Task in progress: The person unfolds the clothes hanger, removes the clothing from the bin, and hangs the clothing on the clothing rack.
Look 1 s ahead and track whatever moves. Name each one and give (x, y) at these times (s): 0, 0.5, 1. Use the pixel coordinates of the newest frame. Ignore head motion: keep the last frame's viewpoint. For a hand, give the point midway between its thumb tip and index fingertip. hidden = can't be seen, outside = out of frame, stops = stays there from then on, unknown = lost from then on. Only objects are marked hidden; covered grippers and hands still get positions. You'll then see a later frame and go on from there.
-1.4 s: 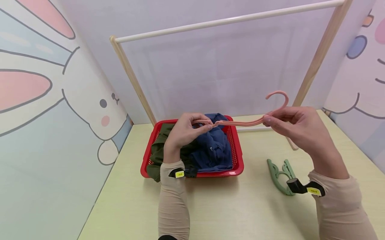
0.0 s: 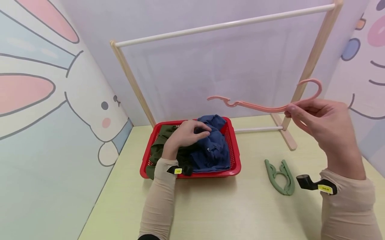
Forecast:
left hand: (210, 133) (194, 141) (183, 141)

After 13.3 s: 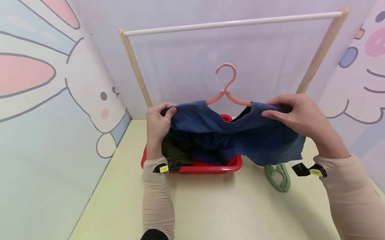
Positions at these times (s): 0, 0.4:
right hand: (266, 112) (275, 115)

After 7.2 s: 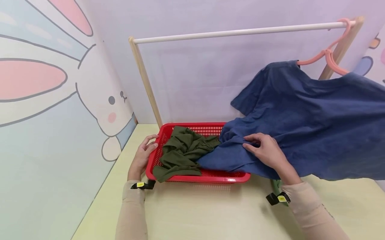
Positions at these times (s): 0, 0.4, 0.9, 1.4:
blue T-shirt: (304, 123) (304, 124) (308, 119) (310, 115)
right hand: (245, 143) (250, 141) (270, 129) (284, 124)

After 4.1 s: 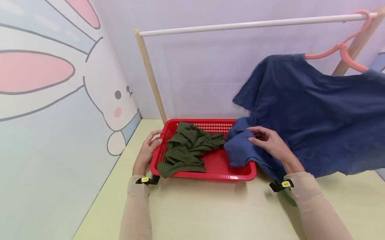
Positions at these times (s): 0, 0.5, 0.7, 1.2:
right hand: (250, 135) (251, 138) (252, 138) (260, 132)

